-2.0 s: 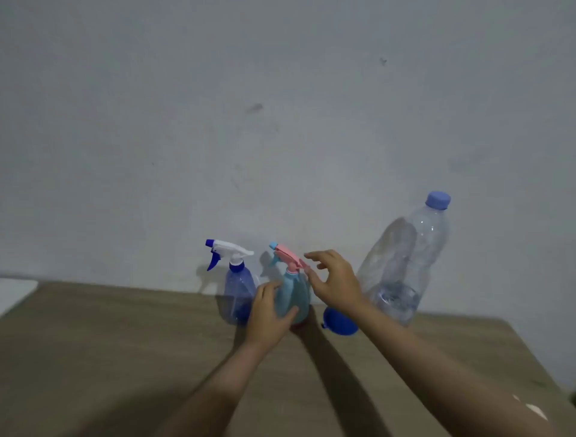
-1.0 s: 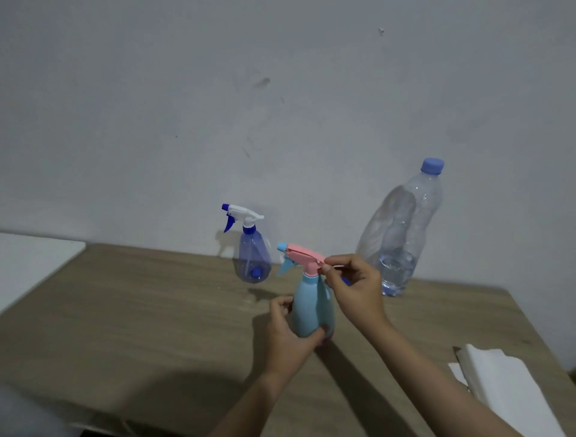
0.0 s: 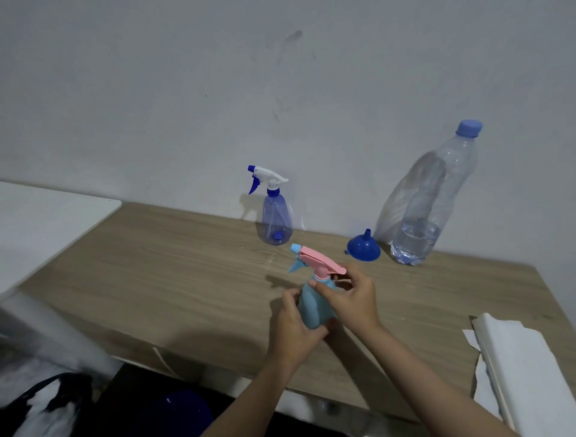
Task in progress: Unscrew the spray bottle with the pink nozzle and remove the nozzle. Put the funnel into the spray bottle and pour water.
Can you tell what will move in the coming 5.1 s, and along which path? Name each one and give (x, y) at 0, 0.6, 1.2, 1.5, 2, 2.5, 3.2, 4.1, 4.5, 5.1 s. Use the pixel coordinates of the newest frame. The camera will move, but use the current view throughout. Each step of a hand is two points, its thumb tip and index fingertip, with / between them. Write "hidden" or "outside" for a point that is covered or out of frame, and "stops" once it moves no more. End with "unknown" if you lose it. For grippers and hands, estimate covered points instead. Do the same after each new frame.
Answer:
pink spray nozzle: (318, 260) (317, 266) (327, 268) (327, 268) (326, 266) (327, 267) (329, 265) (374, 272) (362, 290) (358, 288)
right hand: (311, 281)/(323, 269) (313, 286)/(327, 275) (322, 291)/(320, 269) (315, 290)/(321, 275) (321, 282)/(319, 275) (319, 289)/(319, 276) (316, 286)/(317, 271) (376, 289)/(387, 295) (358, 299)/(381, 299) (365, 257)/(355, 232)

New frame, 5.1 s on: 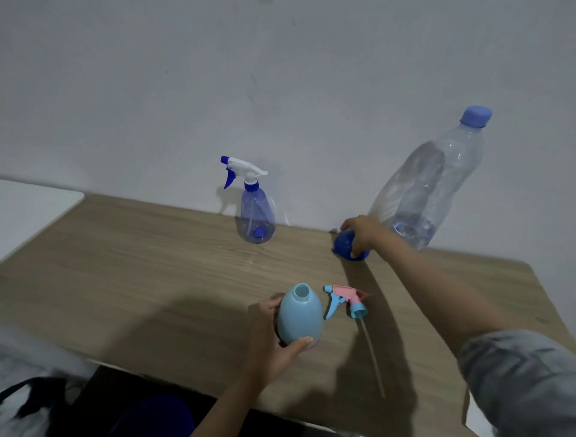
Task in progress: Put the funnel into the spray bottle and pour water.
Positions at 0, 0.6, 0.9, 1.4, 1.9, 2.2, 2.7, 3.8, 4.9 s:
blue funnel: (349, 246) (344, 229) (321, 241) (304, 278) stops
large clear water bottle: (438, 182) (438, 182) (438, 182) (438, 182) (438, 182) (438, 182) (452, 200) (460, 300) (456, 290)
pale blue bottle cap: (476, 116) (476, 116) (476, 116) (476, 116) (476, 116) (476, 116) (500, 137) (557, 213) (458, 404)
left hand: (313, 342)/(285, 301) (314, 343)/(285, 303) (311, 343)/(286, 302) (311, 345)/(285, 314) (384, 382)/(356, 346) (466, 247)/(424, 210) (477, 205)/(436, 181) (495, 299)/(468, 246) (477, 301)/(454, 245)
right hand: (354, 257)/(343, 229) (332, 237)/(334, 202) (327, 262)/(340, 236) (309, 313)/(322, 267) (397, 266)/(415, 232) (482, 136)/(512, 97) (478, 141)/(491, 125) (556, 233)/(510, 203) (439, 403)/(460, 390)

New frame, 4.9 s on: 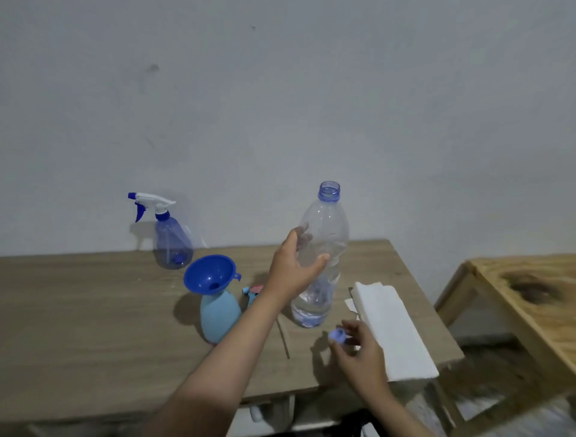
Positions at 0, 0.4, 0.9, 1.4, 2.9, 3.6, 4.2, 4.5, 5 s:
large clear water bottle: (320, 257) (320, 255) (316, 258) (276, 259) (319, 347) (320, 351) (289, 285) (306, 247) (313, 251)
pale blue bottle cap: (337, 336) (321, 344) stops
left hand: (326, 257)/(309, 225) (329, 258)/(292, 221) (235, 278)/(179, 250) (232, 283)/(194, 253) (225, 290)/(198, 258) stops
right hand: (329, 342)/(338, 327) (316, 335)/(336, 315) (290, 255)/(347, 215) (254, 249)/(276, 166) (243, 320)/(214, 260) (244, 321)/(216, 260) (268, 253)/(286, 179) (295, 234)/(330, 187) (309, 240)/(351, 204)

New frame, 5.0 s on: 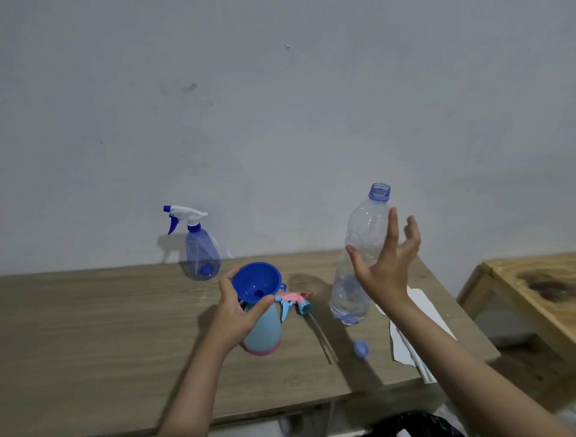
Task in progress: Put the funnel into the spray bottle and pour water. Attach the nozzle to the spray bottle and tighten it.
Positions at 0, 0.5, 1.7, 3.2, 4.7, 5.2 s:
light blue spray bottle body: (264, 330) (262, 328) (261, 320) (263, 318) (261, 322) (260, 322)
pink spray nozzle: (294, 299) (294, 299) (294, 299) (269, 214) (259, 276) (263, 278)
blue funnel: (257, 282) (253, 281) (290, 365) stops
left hand: (273, 299)/(244, 268) (274, 312)/(235, 275) (275, 322)/(252, 301) (276, 321)/(251, 299) (275, 324)/(255, 300) (274, 324)/(256, 300)
right hand: (350, 245)/(394, 209) (245, 294)/(238, 235) (285, 376)/(306, 350) (265, 229)/(283, 210) (255, 306)/(258, 287) (254, 305)/(258, 290)

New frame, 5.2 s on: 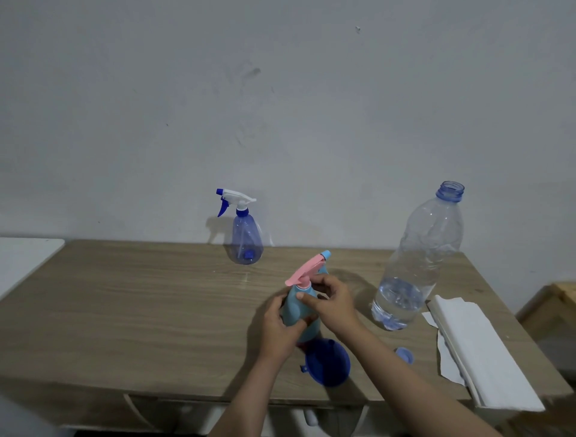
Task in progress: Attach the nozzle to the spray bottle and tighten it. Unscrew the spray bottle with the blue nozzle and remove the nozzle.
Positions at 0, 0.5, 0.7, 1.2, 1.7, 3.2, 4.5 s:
light blue spray bottle body: (300, 313) (296, 312) (294, 309) (299, 314) (289, 313) (262, 346) (301, 237)
pink spray nozzle: (308, 269) (308, 270) (307, 269) (307, 268) (303, 268) (251, 265) (297, 203)
left hand: (315, 317)/(298, 291) (306, 320)/(296, 293) (304, 316)/(295, 291) (307, 325)/(294, 290) (300, 325)/(285, 293) (243, 341)/(218, 308) (302, 247)/(290, 231)
right hand: (297, 296)/(302, 281) (294, 289)/(303, 282) (292, 287)/(303, 279) (299, 292)/(302, 279) (279, 289)/(317, 261) (235, 267)/(238, 282) (303, 208)/(304, 199)

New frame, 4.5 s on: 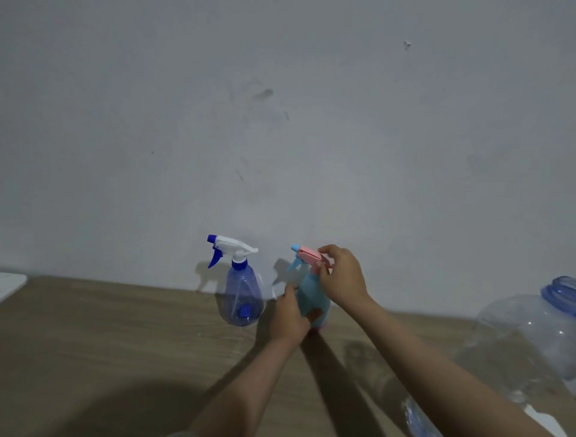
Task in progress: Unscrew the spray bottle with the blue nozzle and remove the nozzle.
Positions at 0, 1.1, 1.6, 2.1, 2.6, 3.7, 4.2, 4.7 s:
translucent dark blue spray bottle body: (242, 296) (264, 381) outside (271, 428) outside outside stops
white and blue spray nozzle: (231, 247) (255, 315) (273, 383) (274, 380) (276, 385) (285, 394) (284, 389) (289, 387)
left hand: (313, 312)/(299, 288) (281, 403)/(251, 364) outside/(266, 429) outside/(263, 429) outside/(271, 412) outside/(267, 408) outside/(267, 412) outside/(266, 411)
right hand: (318, 263)/(319, 251) (283, 320)/(269, 315) (270, 429)/(293, 386) (268, 411)/(285, 394) (265, 415)/(290, 392) (282, 421)/(275, 396) (275, 423)/(287, 388) (282, 422)/(280, 388)

